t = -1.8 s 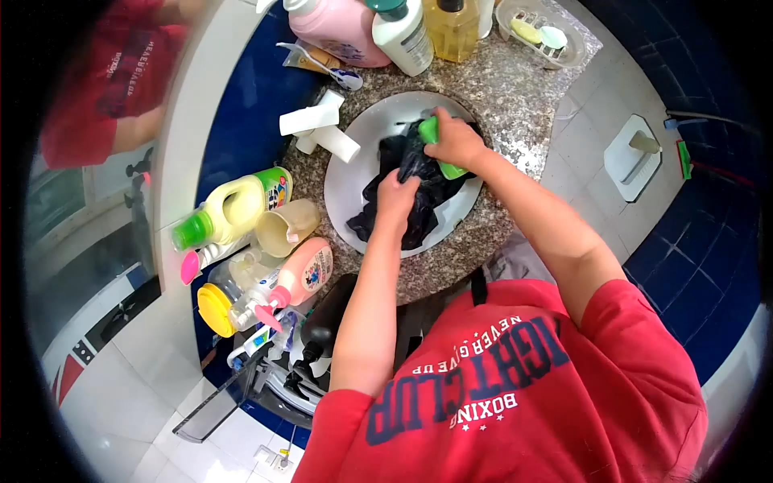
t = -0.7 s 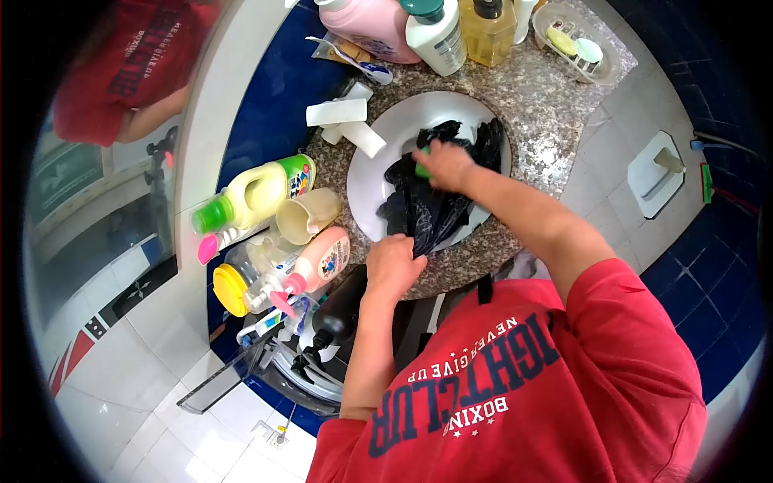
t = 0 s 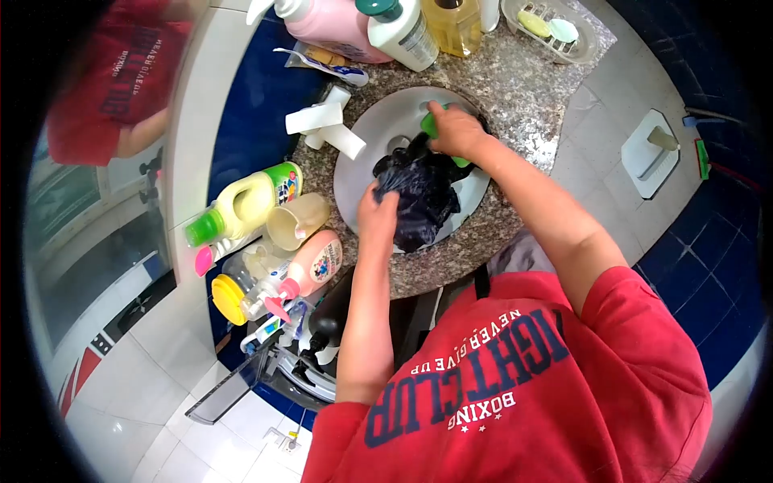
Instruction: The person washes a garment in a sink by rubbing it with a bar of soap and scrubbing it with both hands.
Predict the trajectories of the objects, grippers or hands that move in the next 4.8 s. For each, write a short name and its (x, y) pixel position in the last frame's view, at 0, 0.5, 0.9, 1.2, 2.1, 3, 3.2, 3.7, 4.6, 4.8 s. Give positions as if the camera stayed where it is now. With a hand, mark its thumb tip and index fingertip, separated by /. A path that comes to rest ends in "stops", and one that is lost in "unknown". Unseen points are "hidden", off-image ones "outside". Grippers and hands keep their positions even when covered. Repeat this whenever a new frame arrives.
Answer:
black garment: (420, 196) (408, 205) (405, 196) (390, 187) (415, 187) (422, 173) (421, 169) (418, 170) (366, 200) (374, 200)
green soap bar: (440, 134) (408, 167) (429, 117) (446, 182) (449, 140) (554, 44) (559, 17) (557, 19) stops
left hand: (395, 194)/(391, 178) (387, 245)/(382, 226) (368, 244)/(360, 227) (431, 184)/(399, 151) (381, 236)/(382, 220) (420, 219)/(397, 200) (420, 222)/(406, 211) (410, 211)/(399, 193) (378, 206)/(419, 193) (357, 196)/(395, 174)
right hand: (435, 144)/(432, 107) (407, 175)/(405, 138) (439, 141)/(424, 124) (440, 191)/(431, 152) (433, 145)/(440, 102) (533, 44)/(548, 3) (546, 22)/outside (518, 34)/(511, 17) (366, 205)/(336, 188) (389, 191)/(380, 167)

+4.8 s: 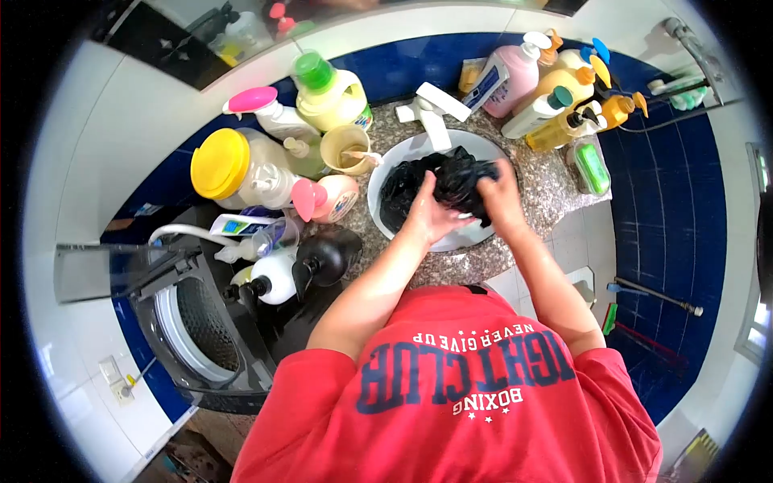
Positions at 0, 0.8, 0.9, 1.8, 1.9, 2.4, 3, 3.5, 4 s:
black garment: (444, 184) (428, 184) (443, 188) (425, 180) (422, 180) (440, 185) (439, 189) (432, 189) (447, 202)
left hand: (431, 172)/(459, 181) (436, 185)/(448, 184) (444, 181)/(451, 178) (431, 180)/(446, 178) (428, 176)/(446, 175) (431, 181)/(442, 173) (457, 205)/(450, 174) (430, 190)/(439, 180) (409, 183)/(419, 176)
right hand: (480, 182)/(479, 166) (446, 180)/(452, 177) (471, 163)/(461, 169) (432, 188)/(435, 185) (432, 182)/(435, 180) (461, 185)/(456, 186) (467, 194)/(464, 177) (451, 209)/(456, 193) (501, 194)/(492, 187)

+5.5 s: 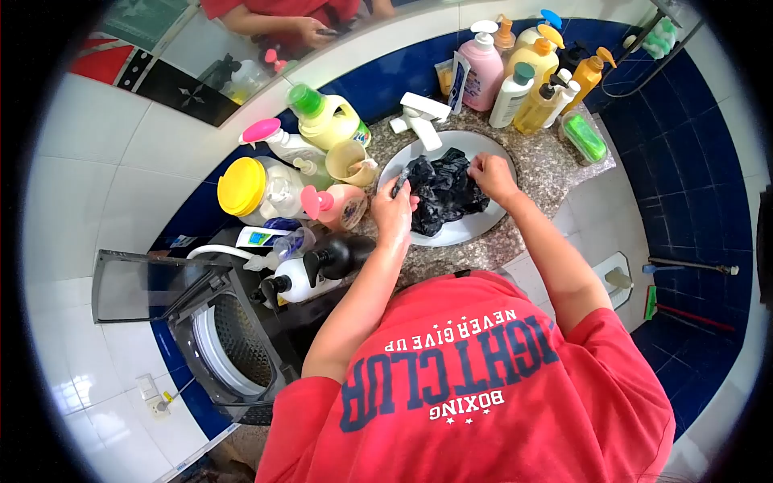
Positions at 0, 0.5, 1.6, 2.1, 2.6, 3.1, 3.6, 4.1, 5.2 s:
black garment: (442, 190) (452, 185) (452, 184) (462, 178) (456, 179) (453, 173) (467, 169) (464, 170) (473, 171)
left hand: (406, 181)/(407, 177) (450, 171)/(451, 160) (409, 170)/(418, 170) (425, 166)/(435, 170) (454, 162)/(465, 163) (434, 170)/(446, 170) (440, 172)/(444, 181) (474, 181)/(469, 173) (432, 169)/(443, 177)
right hand: (471, 172)/(476, 171) (466, 171)/(462, 158) (489, 169)/(484, 162) (485, 138)/(476, 138) (451, 153)/(452, 164) (447, 161)/(452, 170) (430, 180)/(431, 180) (482, 141)/(452, 159) (431, 186)/(437, 180)

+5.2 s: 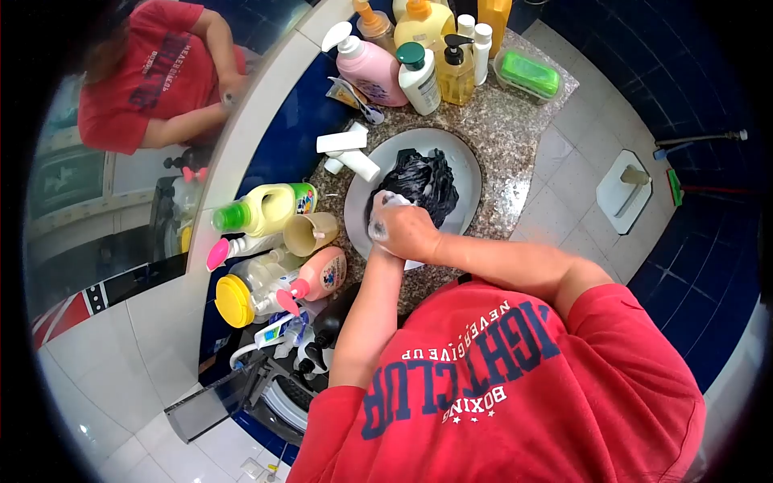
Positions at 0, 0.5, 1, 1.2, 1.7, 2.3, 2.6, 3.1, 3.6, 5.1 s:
black garment: (418, 187) (415, 190) (417, 187) (416, 213) (397, 212) (403, 206) (410, 200) (415, 215) (412, 203) (418, 214)
left hand: (378, 206)/(390, 211) (380, 203)/(390, 196) (413, 212)/(413, 214) (404, 195)/(410, 194) (349, 194)/(345, 177) (377, 211)/(363, 183) (373, 194)/(397, 186) (379, 181)/(389, 175) (381, 207)/(371, 189) (386, 187)/(398, 183)
right hand: (382, 229)/(386, 217) (375, 243)/(376, 234) (378, 219)/(385, 213) (393, 174)/(404, 170) (416, 181)/(410, 205) (410, 166)/(409, 150) (380, 206)/(389, 191) (408, 173)/(418, 170) (425, 175)/(423, 158) (386, 194)/(390, 189)

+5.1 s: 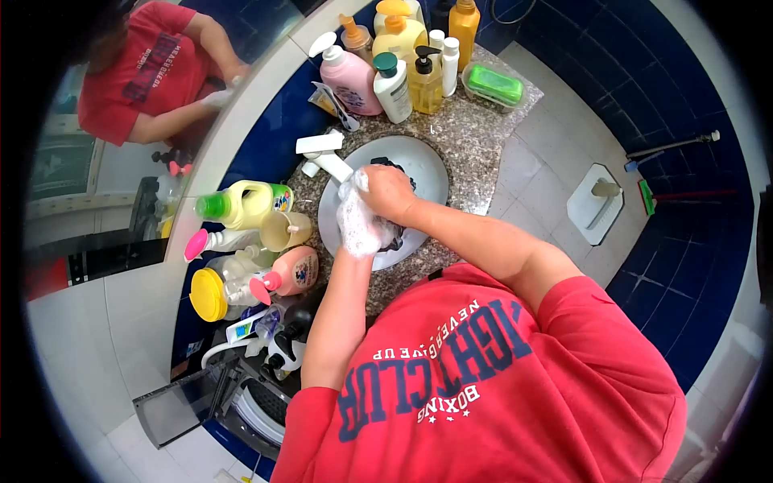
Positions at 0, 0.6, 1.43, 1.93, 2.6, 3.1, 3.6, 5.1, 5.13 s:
black garment: (386, 208) (375, 213) (359, 196) (352, 200) (370, 202) (378, 218) (373, 218) (377, 210) (377, 210)
left hand: (358, 181)/(369, 177) (382, 206)/(380, 194) (316, 205)/(315, 186) (307, 224)/(301, 204) (360, 209)/(369, 196) (342, 207)/(356, 206) (347, 203)/(353, 191) (364, 212)/(351, 196) (371, 215)/(356, 197)
right hand: (358, 189)/(362, 185) (349, 176)/(351, 172) (388, 193)/(367, 159) (392, 185)/(376, 171) (358, 232)/(348, 221) (366, 197)/(369, 188) (354, 202)/(359, 195) (350, 179)/(364, 174) (347, 185)/(361, 178)

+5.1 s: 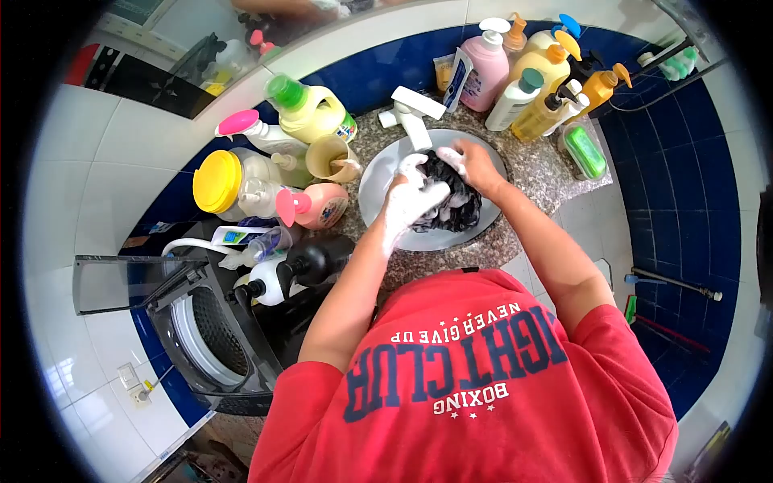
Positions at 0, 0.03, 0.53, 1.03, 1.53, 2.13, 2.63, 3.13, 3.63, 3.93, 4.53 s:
black garment: (447, 196) (448, 196) (439, 178) (434, 192) (437, 194) (451, 186) (450, 190) (438, 199) (434, 190) (441, 182) (431, 193)
left hand: (442, 191)/(432, 169) (446, 197)/(436, 172) (444, 179)/(432, 138) (404, 176)/(414, 167) (413, 162)/(433, 166) (413, 168)/(431, 166) (440, 175)/(446, 178) (451, 207)/(440, 188) (402, 173)/(413, 166) (418, 162)/(438, 160) (418, 178)/(430, 178)
right hand: (437, 153)/(447, 156) (434, 156)/(444, 158) (446, 212)/(446, 165) (436, 186)/(435, 160) (420, 184)/(425, 175) (411, 200)/(411, 187) (421, 194)/(422, 186) (433, 161)/(432, 161) (456, 180)/(448, 167) (419, 196)/(418, 184) (430, 182)/(433, 183)

